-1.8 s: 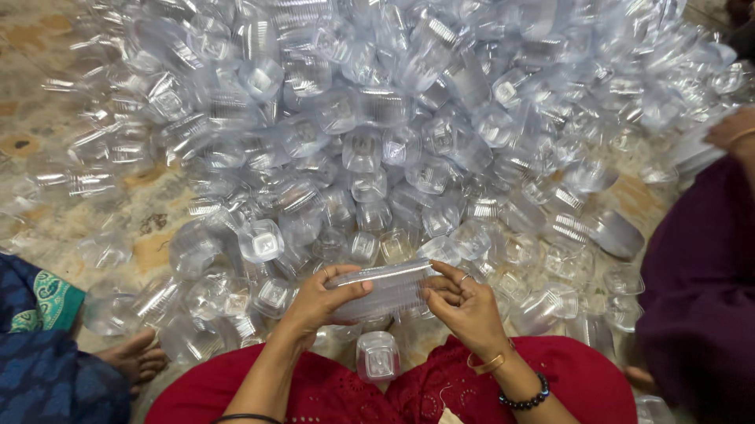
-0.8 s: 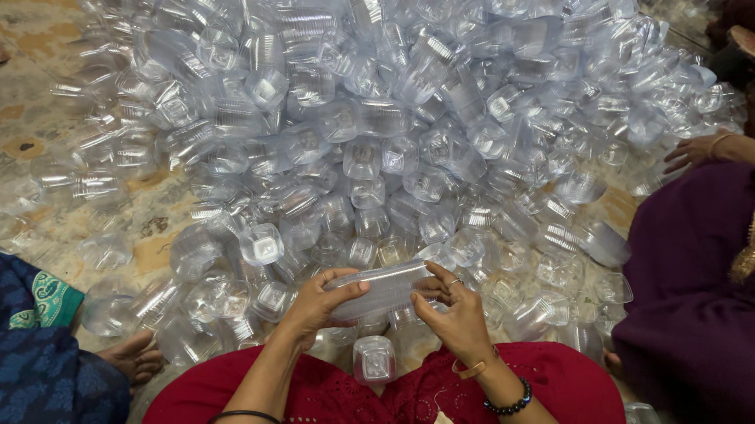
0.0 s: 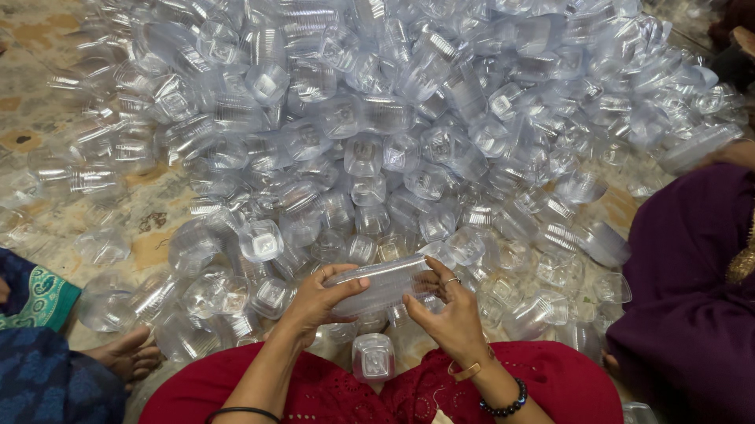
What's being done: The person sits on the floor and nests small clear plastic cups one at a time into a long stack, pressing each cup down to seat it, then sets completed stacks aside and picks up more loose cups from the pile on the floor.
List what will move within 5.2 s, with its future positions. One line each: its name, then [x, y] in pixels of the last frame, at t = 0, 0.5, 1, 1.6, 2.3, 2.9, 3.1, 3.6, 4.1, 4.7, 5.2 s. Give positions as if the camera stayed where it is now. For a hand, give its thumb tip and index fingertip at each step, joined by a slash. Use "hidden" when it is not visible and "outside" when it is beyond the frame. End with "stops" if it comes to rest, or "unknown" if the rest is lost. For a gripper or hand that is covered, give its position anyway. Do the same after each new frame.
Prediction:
long stack of clear plastic cups: [377, 286] [377, 287] [375, 285] [376, 284] [374, 283] [376, 282] [377, 281] [379, 280] [381, 279] [385, 278] [394, 292]
left hand: [364, 283]/[356, 270] [362, 283]/[355, 271] [360, 282]/[354, 272] [360, 280]/[355, 272] [360, 279]/[355, 273] [361, 281]/[357, 272] [361, 282]/[358, 271] [360, 282]/[357, 272] [362, 279]/[359, 273] [361, 274]/[359, 274] [374, 301]/[366, 271]
right hand: [406, 300]/[428, 259] [399, 301]/[428, 257] [394, 302]/[427, 252] [388, 306]/[427, 252] [380, 307]/[422, 250] [377, 310]/[410, 257] [379, 308]/[405, 258] [380, 307]/[405, 257] [379, 310]/[406, 257] [376, 311]/[411, 256] [424, 281]/[436, 239]

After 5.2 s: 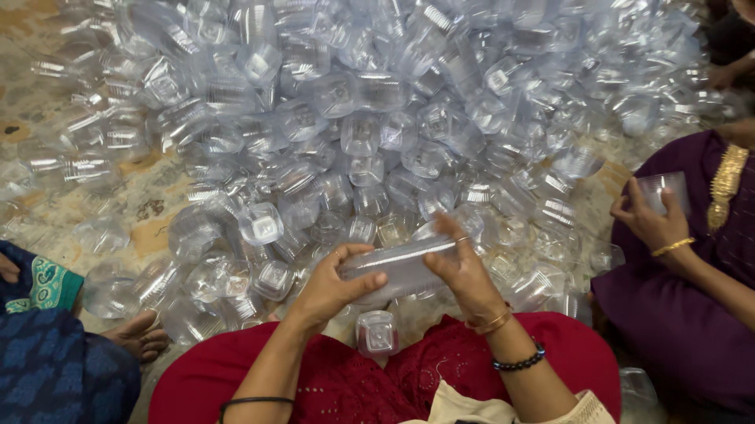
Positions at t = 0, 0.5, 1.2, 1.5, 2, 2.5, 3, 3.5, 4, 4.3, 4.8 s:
long stack of clear plastic cups: [399, 270] [434, 307] [442, 363] [455, 378] outside outside outside outside outside stops
clear plastic cup: hidden hidden hidden hidden hidden outside [508, 404] [486, 398] [476, 415] outside [469, 416]
left hand: [380, 279]/[369, 251] [426, 335]/[399, 272] [426, 394]/[405, 312] [425, 414]/[415, 326] [358, 379]/[395, 377] outside outside outside/[441, 410] outside outside [362, 380]/[378, 386]
right hand: [428, 258]/[437, 218] [456, 335]/[452, 277] [467, 402]/[471, 327] [486, 419]/[495, 343] [440, 415]/[447, 377] outside outside/[495, 372] outside/[475, 363] outside/[482, 379] outside/[492, 397] [513, 416]/[497, 400]

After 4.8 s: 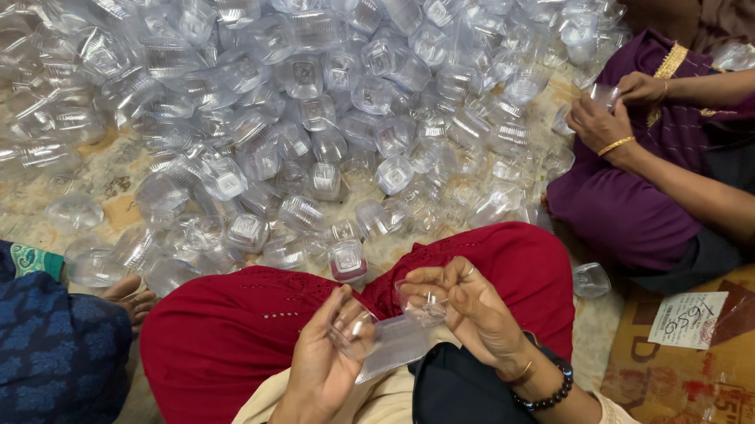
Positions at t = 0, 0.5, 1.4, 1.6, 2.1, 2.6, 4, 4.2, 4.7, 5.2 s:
long stack of clear plastic cups: [392, 345] [392, 345] hidden hidden hidden hidden [387, 335] [390, 334] [411, 336] [408, 337]
clear plastic cup: [422, 300] [374, 323] [386, 326] [391, 326] [387, 327] [391, 341] [452, 294] [458, 292] [421, 278] hidden
left hand: [331, 293]/[345, 295] [306, 279]/[345, 298] [337, 290]/[390, 292] [339, 288]/[396, 296] [346, 290]/[394, 291] [397, 392]/[392, 299] [385, 368]/[363, 300] [391, 372]/[363, 304] [409, 371]/[394, 315] [405, 365]/[394, 324]
right hand: [457, 291]/[447, 286] [369, 370]/[374, 327] [402, 371]/[396, 334] [396, 382]/[391, 340] [393, 369]/[394, 304] [412, 389]/[413, 312] [458, 295]/[440, 267] [465, 293]/[451, 262] [437, 284]/[433, 252] [418, 309]/[422, 278]

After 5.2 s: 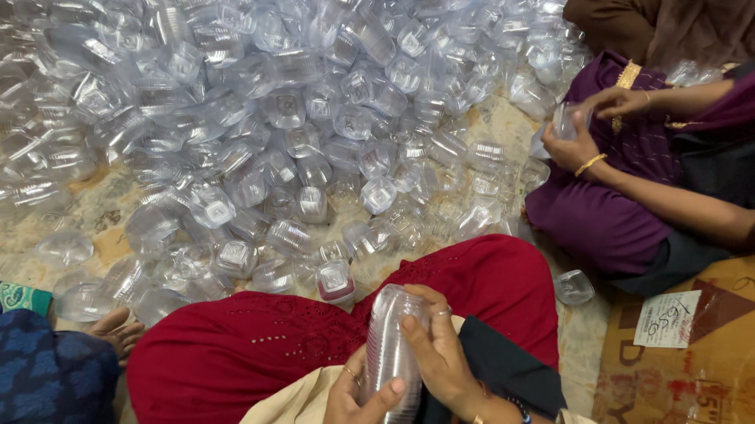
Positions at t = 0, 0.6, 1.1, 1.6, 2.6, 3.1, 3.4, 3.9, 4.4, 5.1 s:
long stack of clear plastic cups: [394, 353] [396, 376] [413, 304] [354, 278] [361, 272] stops
stack of clear plastic cups: hidden hidden hidden hidden [326, 222] [297, 198] [294, 201] [302, 218] [341, 231] [333, 241]
short stack of clear plastic cups: [377, 194] [377, 194] [377, 194] [377, 194] [377, 194] [377, 194] [377, 194] [381, 203] [361, 213] hidden
left hand: [394, 383]/[383, 342] [400, 414]/[382, 356] [394, 349]/[366, 279] [347, 302]/[339, 256] [342, 237]/[325, 198] [292, 213]/[297, 175] [293, 203]/[295, 175] [300, 199]/[301, 192] [350, 235]/[342, 212] [349, 251]/[335, 208]
right hand: [403, 324]/[406, 293] [410, 369]/[393, 334] [431, 330]/[423, 264] [371, 299]/[354, 265] [355, 231]/[349, 235] [564, 112]/[514, 124] [567, 107]/[523, 118] [377, 216]/[387, 205] [375, 230]/[379, 229] [355, 237]/[352, 239]

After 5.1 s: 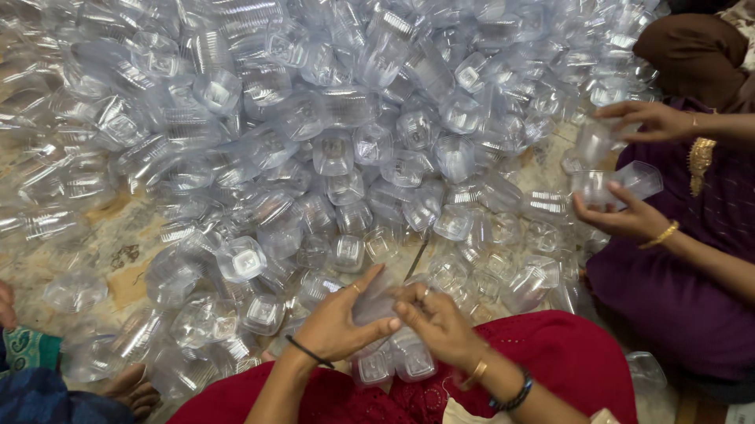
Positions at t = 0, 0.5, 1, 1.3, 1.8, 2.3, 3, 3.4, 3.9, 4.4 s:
stack of clear plastic cups: [377, 306] [354, 277] [387, 310] [384, 305] [359, 281] [410, 356] outside outside [439, 422] outside
short stack of clear plastic cups: [421, 210] [427, 203] [417, 287] hidden hidden hidden hidden hidden hidden hidden
left hand: [400, 327]/[379, 262] [363, 269]/[344, 236] [402, 322]/[389, 273] [398, 314]/[388, 265] [367, 277]/[353, 236] [416, 378]/[407, 313] outside/[409, 407] outside/[392, 415] outside/[411, 386] outside/[412, 423]
right hand: [402, 302]/[396, 300] [415, 218]/[427, 210] [425, 304]/[422, 298] [410, 288]/[404, 284] [431, 268]/[433, 260] [449, 317]/[440, 312] outside/[454, 409] outside/[418, 422] [541, 360]/[522, 355] outside/[472, 423]

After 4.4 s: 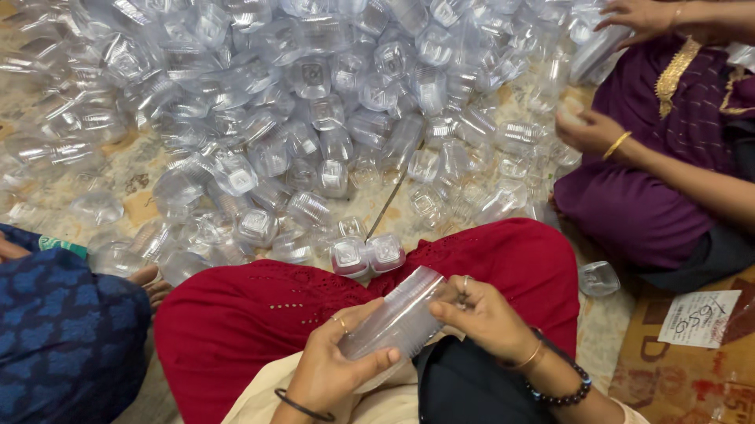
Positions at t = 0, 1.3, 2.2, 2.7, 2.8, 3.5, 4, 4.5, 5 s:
stack of clear plastic cups: [393, 324] [372, 323] [368, 322] [369, 323] [368, 323] [366, 327] [365, 324] stops
left hand: [396, 356]/[384, 306] [372, 369]/[335, 315] [364, 356]/[343, 313] [359, 342]/[346, 306] [358, 343]/[345, 309] [354, 340]/[345, 309] stops
right hand: [437, 310]/[439, 312] [444, 327]/[440, 322] [435, 302]/[422, 312] [443, 296]/[428, 273] [438, 300]/[428, 277] [429, 310]/[425, 277] [425, 322]/[421, 272] [420, 328]/[420, 268] [414, 332]/[420, 267]

